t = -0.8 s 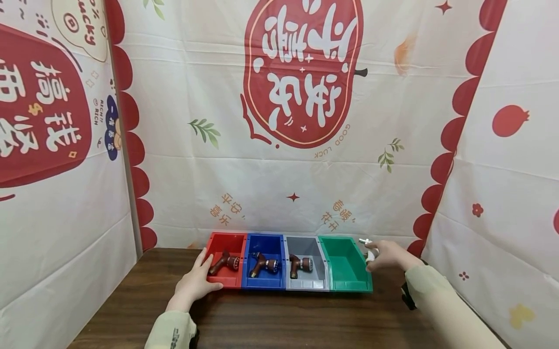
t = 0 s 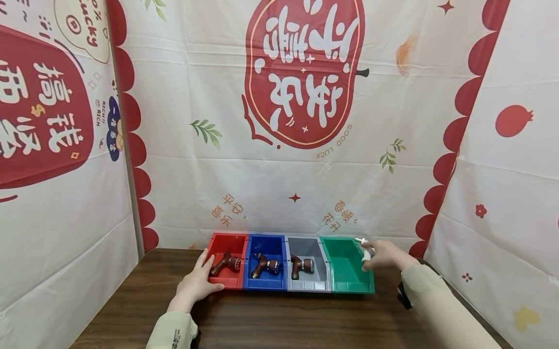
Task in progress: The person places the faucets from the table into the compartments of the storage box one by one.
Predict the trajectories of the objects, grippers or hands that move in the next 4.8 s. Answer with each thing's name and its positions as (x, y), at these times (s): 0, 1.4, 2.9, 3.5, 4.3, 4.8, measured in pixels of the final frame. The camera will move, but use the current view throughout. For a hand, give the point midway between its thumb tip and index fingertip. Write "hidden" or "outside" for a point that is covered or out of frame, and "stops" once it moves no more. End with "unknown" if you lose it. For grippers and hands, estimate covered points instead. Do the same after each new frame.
white faucet: (366, 250) (358, 248) (349, 247) (345, 250) (343, 250) (341, 251)
right hand: (370, 258) (363, 254) (353, 254) (350, 256) (348, 257) (345, 257)

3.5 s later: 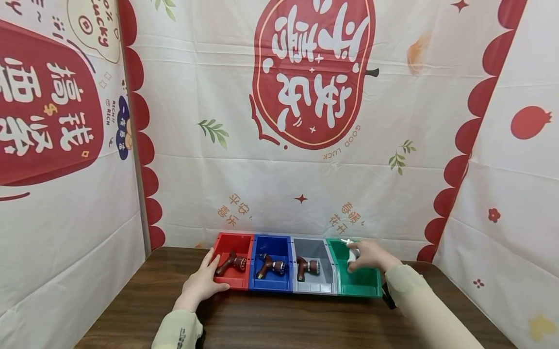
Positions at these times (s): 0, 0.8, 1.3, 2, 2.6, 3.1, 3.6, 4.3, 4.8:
white faucet: (352, 252) (350, 252) (347, 253) (345, 256) (344, 259) (344, 260) (342, 262) stops
right hand: (356, 259) (355, 259) (352, 260) (350, 263) (350, 266) (350, 267) (351, 268) stops

